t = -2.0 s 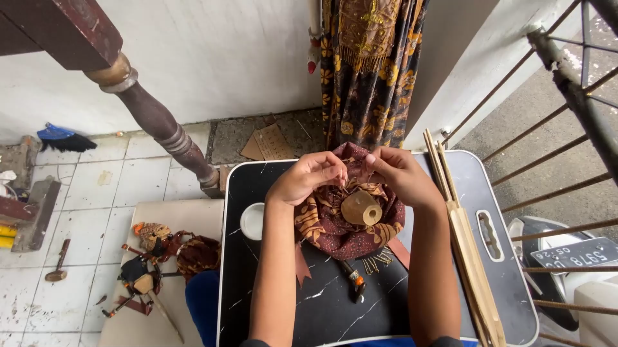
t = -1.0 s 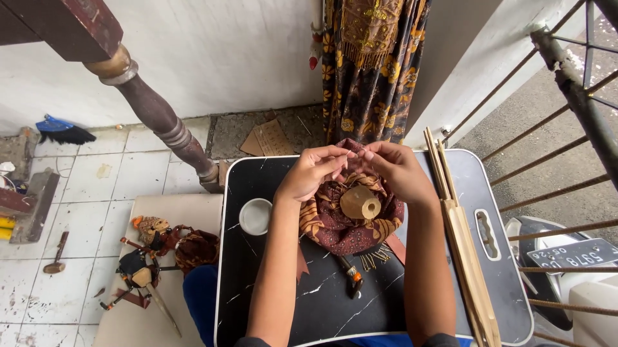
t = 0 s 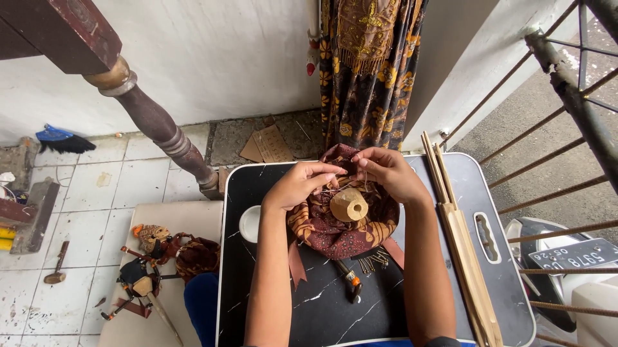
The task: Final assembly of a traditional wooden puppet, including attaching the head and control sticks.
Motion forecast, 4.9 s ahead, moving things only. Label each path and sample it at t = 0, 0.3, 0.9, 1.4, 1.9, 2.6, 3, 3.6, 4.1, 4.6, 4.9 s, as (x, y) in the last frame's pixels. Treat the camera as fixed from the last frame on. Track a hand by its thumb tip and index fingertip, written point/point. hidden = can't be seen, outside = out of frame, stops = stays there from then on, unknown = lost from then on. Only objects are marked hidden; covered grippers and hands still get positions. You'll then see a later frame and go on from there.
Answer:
left hand: (333, 176)/(343, 167) (334, 170)/(343, 154) (347, 167)/(348, 162) (349, 166)/(346, 160) (347, 157)/(344, 153) (344, 157)/(336, 153) (348, 159)/(339, 156) (350, 163)/(348, 159) (346, 157)/(344, 154) (344, 154)/(341, 152) (350, 158)/(342, 153)
right hand: (360, 160)/(353, 160) (360, 162)/(354, 153) (352, 160)/(353, 154) (347, 161)/(346, 160) (347, 155)/(347, 156) (347, 158)/(343, 152) (343, 160)/(341, 154) (348, 149)/(344, 151) (355, 148)/(351, 148) (351, 154)/(350, 148) (353, 148)/(351, 149)

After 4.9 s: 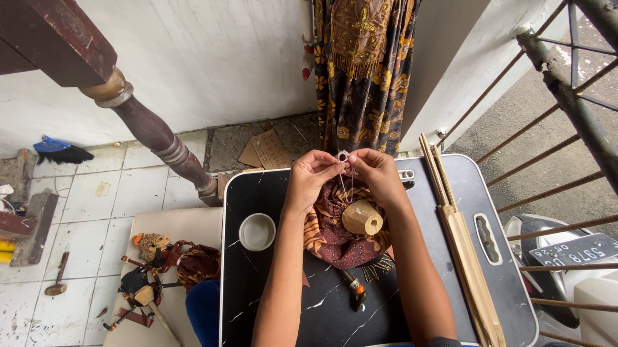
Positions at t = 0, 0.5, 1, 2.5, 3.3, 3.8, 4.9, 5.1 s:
left hand: (344, 165)/(336, 160) (345, 163)/(343, 160) (340, 164)/(329, 162) (339, 173)/(337, 167) (341, 178)/(346, 180) (326, 178)/(332, 180) (326, 221)/(324, 228) (323, 223)/(323, 230)
right hand: (347, 154)/(346, 155) (344, 161)/(339, 160) (337, 163)/(336, 164) (348, 180)/(343, 179) (354, 178)/(346, 179) (353, 188)/(347, 189) (369, 186)/(368, 199) (370, 187)/(367, 199)

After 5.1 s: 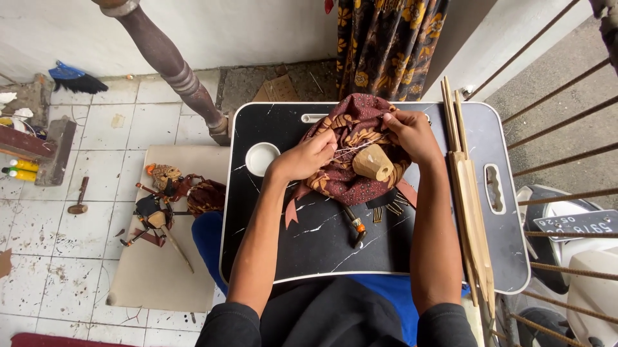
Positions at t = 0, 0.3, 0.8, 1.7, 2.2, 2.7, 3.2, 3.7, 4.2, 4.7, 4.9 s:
headless wooden puppet with maroon batik skirt and beaded bib: (355, 156) (355, 153) (359, 155) (344, 103) (349, 112) (353, 117) (347, 123) (354, 126) (363, 131) stops
left hand: (330, 147)/(330, 154) (336, 134)/(333, 134) (350, 130)/(342, 110) (319, 69)/(311, 64) (328, 92)/(320, 72) (339, 106)/(330, 70) (347, 105)/(336, 66) (348, 94)/(330, 67) (336, 100)/(341, 77) (351, 131)/(350, 92) (348, 127)/(346, 85)
right hand: (383, 115)/(378, 127) (378, 116)/(377, 110) (337, 149)/(365, 133) (335, 126)/(359, 92) (336, 133)/(362, 109) (440, 154)/(423, 128) (363, 132)/(362, 124) (333, 135)/(351, 72) (350, 119)/(375, 79) (387, 121)/(367, 86) (388, 120)/(370, 87)

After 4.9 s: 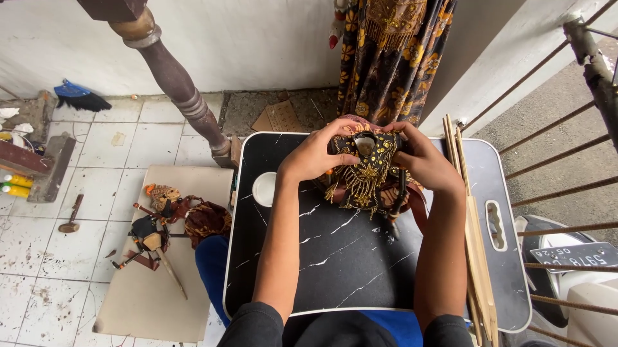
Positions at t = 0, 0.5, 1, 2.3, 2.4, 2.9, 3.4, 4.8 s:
headless wooden puppet with maroon batik skirt and beaded bib: (371, 166) (373, 164) (371, 166) (364, 175) (364, 175) (360, 180) stops
left hand: (360, 164)/(358, 124) (346, 167)/(335, 129) (336, 169)/(336, 146) (342, 181)/(328, 169) (340, 183)/(329, 167) (331, 183)/(336, 160) (339, 175)/(335, 148) (343, 170)/(326, 149)
right hand: (397, 158)/(380, 127) (407, 148)/(403, 120) (406, 148)/(401, 122) (405, 146)/(401, 125) (405, 148)/(400, 128) (400, 155)/(394, 137) (406, 159)/(398, 138) (391, 161)/(377, 125)

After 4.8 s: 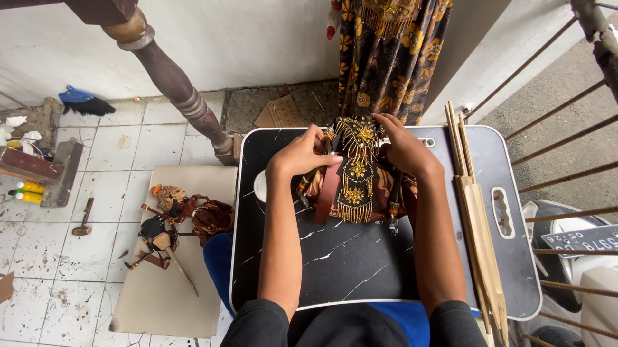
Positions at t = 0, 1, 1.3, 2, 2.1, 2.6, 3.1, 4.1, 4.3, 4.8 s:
headless wooden puppet with maroon batik skirt and beaded bib: (358, 172) (355, 174) (359, 171) (357, 167) (357, 168) (360, 164) (358, 165) (360, 162) stops
left hand: (340, 162)/(322, 141) (345, 181)/(353, 134) (343, 186)/(354, 136) (343, 177)/(347, 144) (345, 183)/(346, 157) (342, 174)/(340, 153) (340, 171)/(341, 152) (341, 173)/(343, 151) (350, 193)/(355, 155) (337, 154)/(341, 149)
right hand: (389, 150)/(374, 114) (378, 168)/(363, 141) (381, 146)/(373, 131) (374, 180)/(359, 131) (373, 174)/(361, 131) (379, 148)/(372, 125) (367, 213)/(365, 169) (366, 188)/(359, 181) (377, 171)/(365, 168) (365, 201)/(364, 147)

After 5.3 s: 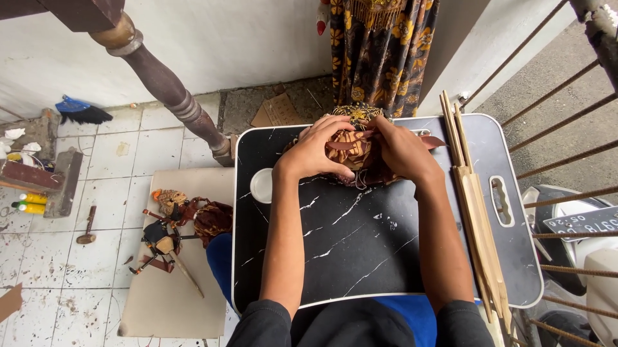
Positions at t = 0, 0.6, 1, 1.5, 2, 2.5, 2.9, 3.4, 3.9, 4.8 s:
headless wooden puppet with maroon batik skirt and beaded bib: (357, 148) (356, 148) (356, 150) (358, 152) (358, 151) (357, 154) (358, 151) (365, 154) (366, 160) (366, 165)
left hand: (354, 177)/(353, 129) (342, 140)/(344, 122) (349, 159)/(347, 132) (344, 144)/(345, 142) (343, 141)/(348, 131) (348, 157)/(349, 130) (351, 154)/(347, 126) (343, 170)/(325, 97) (338, 168)/(336, 110) (347, 168)/(353, 149)
right hand: (384, 142)/(372, 132) (374, 153)/(358, 123) (371, 161)/(364, 140) (371, 155)/(371, 158) (377, 148)/(374, 145) (363, 183)/(364, 144) (369, 158)/(362, 136) (396, 141)/(381, 120) (396, 146)/(387, 127) (378, 161)/(375, 138)

